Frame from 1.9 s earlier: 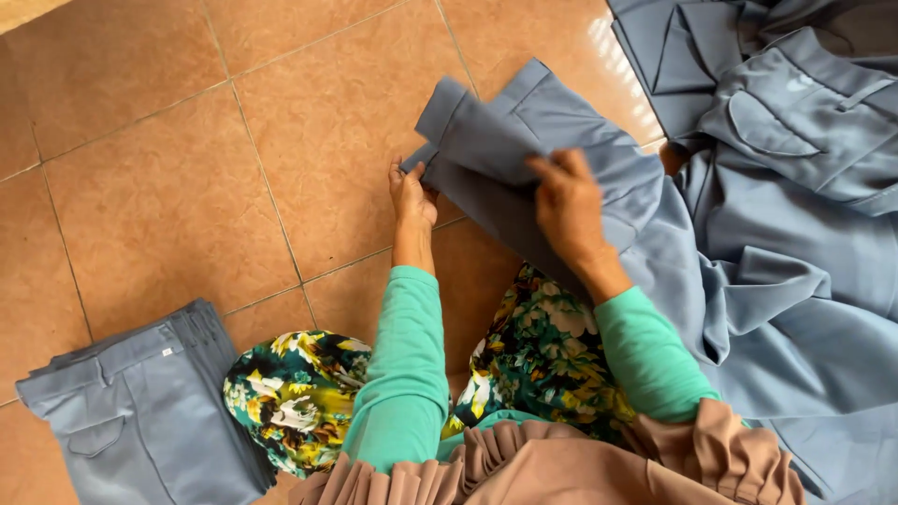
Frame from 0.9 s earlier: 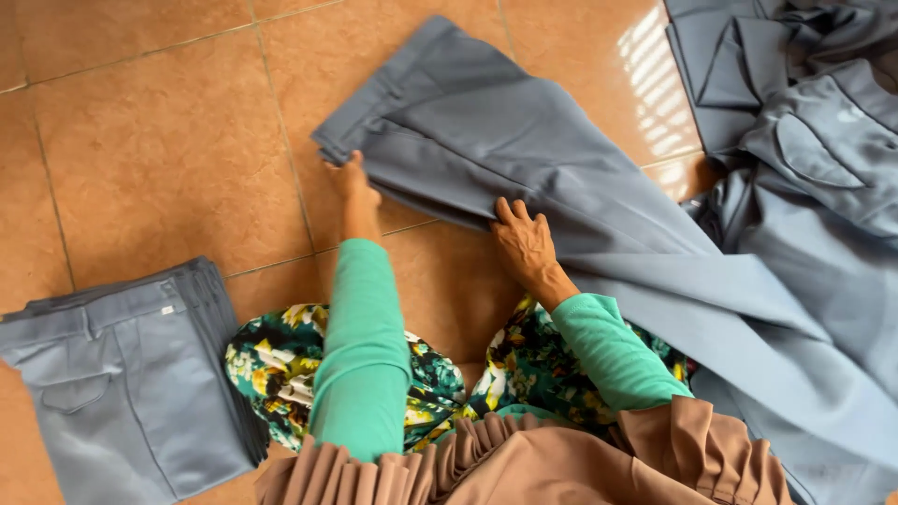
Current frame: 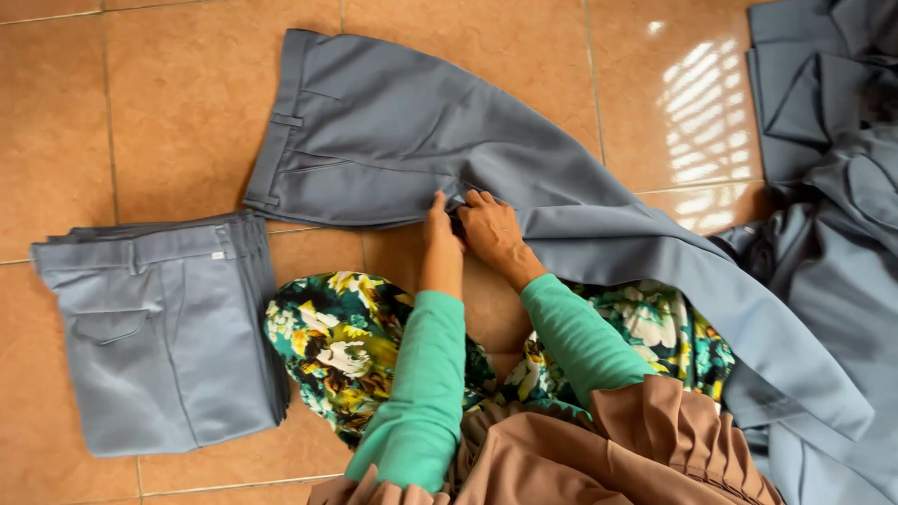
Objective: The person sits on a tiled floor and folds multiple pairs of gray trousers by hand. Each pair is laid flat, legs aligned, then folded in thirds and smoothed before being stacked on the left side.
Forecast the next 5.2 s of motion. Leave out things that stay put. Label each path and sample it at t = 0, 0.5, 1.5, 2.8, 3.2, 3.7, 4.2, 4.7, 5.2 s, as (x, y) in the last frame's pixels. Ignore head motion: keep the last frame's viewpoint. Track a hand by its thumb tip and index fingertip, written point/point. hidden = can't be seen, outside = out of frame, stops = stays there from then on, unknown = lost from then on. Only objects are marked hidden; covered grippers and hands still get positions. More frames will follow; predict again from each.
gray trousers: (540, 189) (436, 155) (427, 130) (419, 148) (412, 157) (413, 159) (484, 147) (634, 120) (486, 122)
left hand: (413, 185)/(412, 212) (339, 204)/(302, 161) (388, 109)/(415, 119) (388, 207)/(381, 218) (382, 210)/(379, 220) (384, 215)/(356, 227) (506, 182)/(498, 167) (697, 170)/(683, 158) (466, 117)/(492, 135)
right hand: (467, 220)/(470, 224) (519, 234)/(521, 236) (573, 220)/(574, 211) (605, 170)/(612, 180) (609, 213)/(616, 216) (592, 200)/(624, 198) (718, 153)/(731, 132) outside (591, 112)/(591, 100)

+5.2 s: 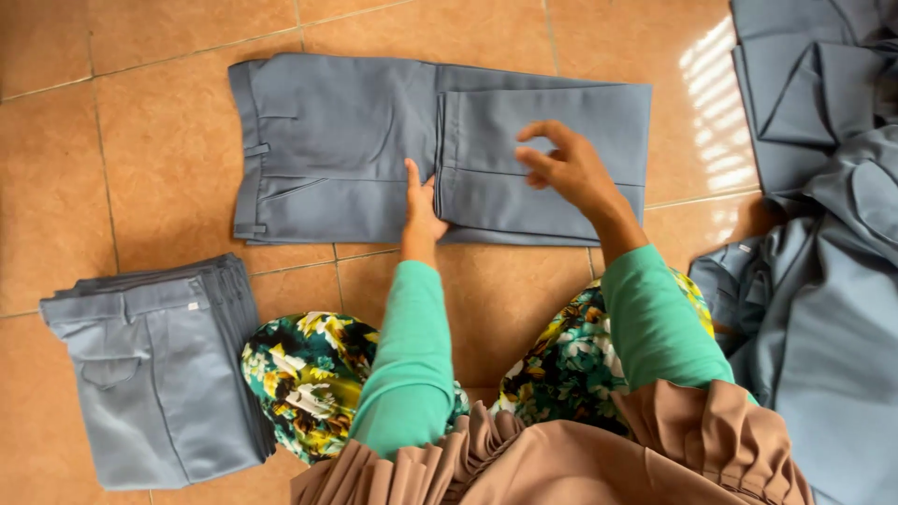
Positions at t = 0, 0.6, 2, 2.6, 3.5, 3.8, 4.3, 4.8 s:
gray trousers: (442, 154) (426, 165) (448, 207) (442, 213) (444, 212) (444, 218) (446, 221) (450, 244)
left hand: (417, 155)/(454, 164) (427, 209)/(423, 189) (387, 255)/(368, 238) (426, 251)/(417, 225) (404, 247)/(386, 223) (403, 248)/(385, 224) (387, 258)/(356, 246) (419, 291)/(396, 287)
right hand: (524, 151)/(527, 137) (610, 189)/(617, 172) (511, 257)/(493, 215) (444, 251)/(437, 223) (502, 154)/(512, 122) (489, 193)/(496, 160) (514, 253)/(536, 214) (491, 340)/(486, 264)

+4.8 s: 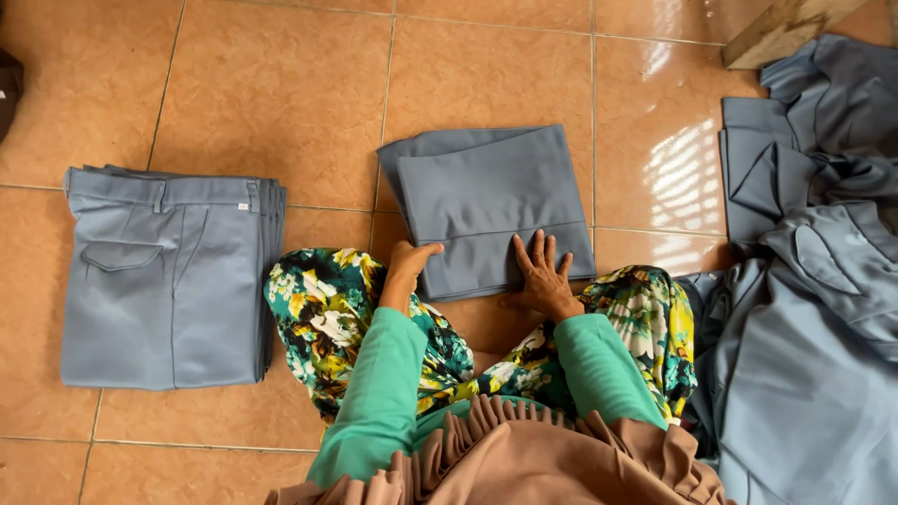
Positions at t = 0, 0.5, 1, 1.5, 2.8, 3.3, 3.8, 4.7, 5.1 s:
gray trousers: (491, 210) (411, 219) (483, 177) (480, 194) (126, 284) (120, 278) (124, 277) (169, 262) (169, 262)
left hand: (450, 248)/(421, 248) (413, 198)/(386, 193) (501, 267)/(489, 298) (480, 257)/(459, 255) (172, 374)/(122, 388) (131, 368)/(60, 382) (209, 239)/(172, 222) (354, 202)/(335, 175) (414, 203)/(400, 177)
right hand: (503, 306)/(515, 237) (486, 284)/(479, 271) (508, 248)/(504, 243) (530, 210)/(529, 219) (216, 203)/(239, 195) (241, 184)/(244, 160) (224, 231)/(193, 202) (366, 204)/(361, 171) (423, 197)/(427, 165)

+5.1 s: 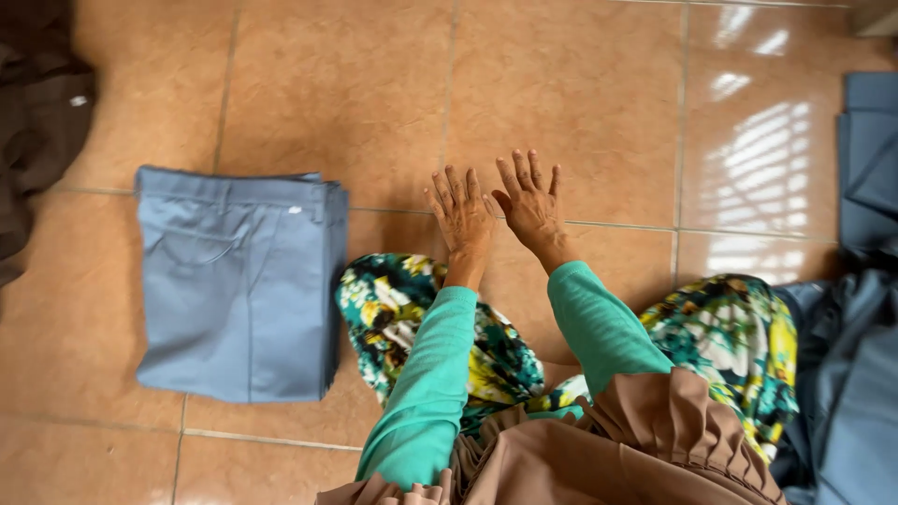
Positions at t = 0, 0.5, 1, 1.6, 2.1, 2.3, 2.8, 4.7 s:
gray trousers: (863, 379) (863, 379) (863, 379) outside outside outside outside (597, 192)
left hand: (484, 200)/(470, 172) (729, 236)/(735, 204) (882, 349)/outside outside (803, 216)/(783, 220) (768, 196)/(765, 205) (681, 148)/(683, 169) (420, 171)/(387, 200)
right hand: (494, 194)/(500, 160) (746, 225)/(781, 203) outside outside (834, 266)/outside (835, 239)/(834, 210) (705, 255)/(712, 223) (562, 227)/(552, 215)

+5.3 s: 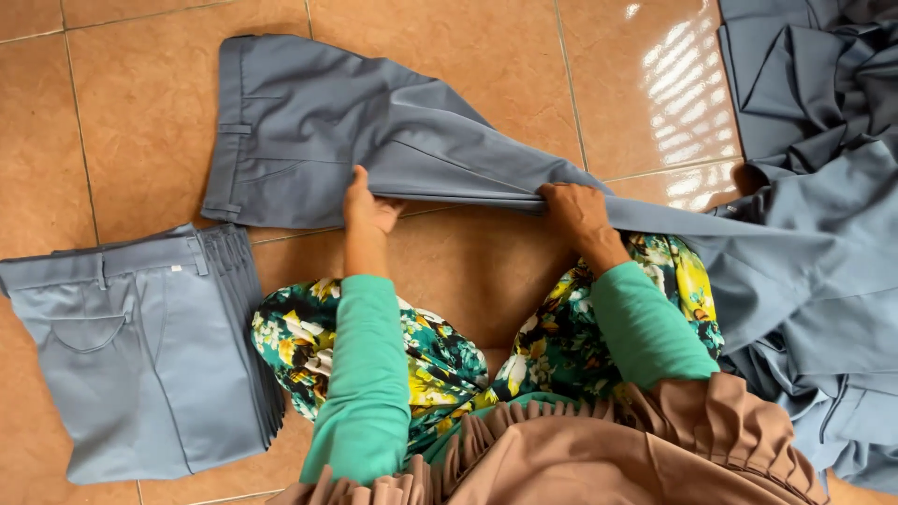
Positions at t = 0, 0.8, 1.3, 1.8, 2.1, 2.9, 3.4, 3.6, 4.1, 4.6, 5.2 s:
gray trousers: (484, 161) (390, 117) (386, 143) (389, 140) (388, 141) (395, 151) (396, 154) (432, 150) (571, 127) (445, 130) (449, 126)
left hand: (350, 161)/(376, 175) (216, 110)/(234, 102) (251, 192)/(236, 219) (412, 215)/(416, 193) (411, 212)/(411, 203) (414, 234)/(414, 229) (422, 248)/(430, 206) (446, 249)/(462, 212) (617, 217)/(625, 202) (445, 152)/(438, 167) (515, 163)/(517, 128)
right hand: (551, 206)/(547, 202) (657, 122)/(639, 104) (616, 220)/(599, 180) (607, 165)/(631, 151) (602, 171)/(625, 165) (620, 194)/(654, 176) (615, 172)/(627, 167) (678, 144)/(683, 126) (870, 40)/outside (538, 116)/(547, 110) (524, 134)/(528, 115)

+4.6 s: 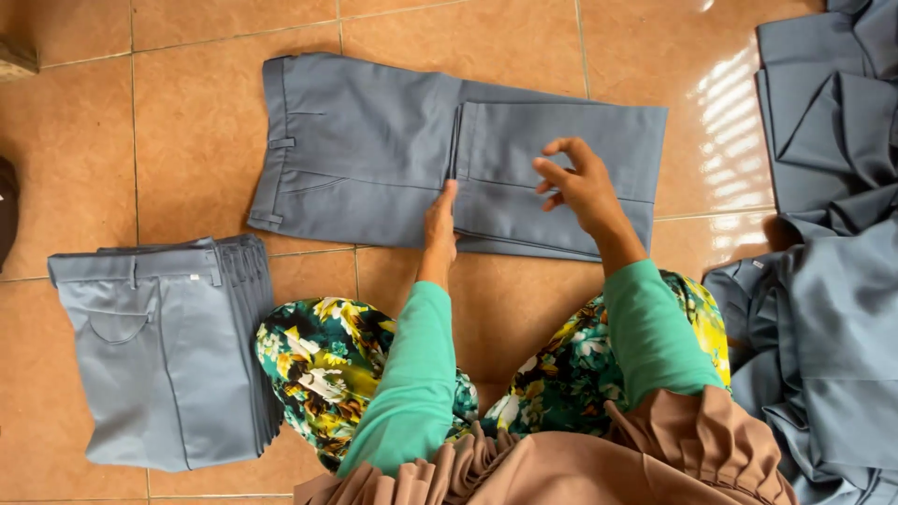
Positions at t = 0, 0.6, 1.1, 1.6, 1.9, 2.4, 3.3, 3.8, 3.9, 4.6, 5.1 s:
gray trousers: (456, 161) (458, 159) (454, 158) (457, 161) (457, 166) (467, 197) (474, 208) (491, 219) (486, 224) (371, 263) (466, 192)
left hand: (452, 184)/(448, 195) (523, 198)/(526, 165) (512, 139)/(501, 105) (497, 162)/(485, 133) (472, 226)/(462, 198) (482, 295)/(475, 245) (514, 320)/(514, 318) (426, 262)/(395, 247) (427, 271)/(400, 260) (382, 257)/(335, 235) (474, 271)/(476, 297)
right hand: (536, 161)/(548, 154) (530, 173)/(537, 153) (622, 131)/(647, 103) (656, 136)/(685, 108) (629, 202)/(645, 200) (644, 192)/(654, 183) (510, 273)/(502, 237) (487, 340)/(487, 272) (488, 340)/(488, 271) (475, 305)/(479, 302) (515, 263)/(527, 245)

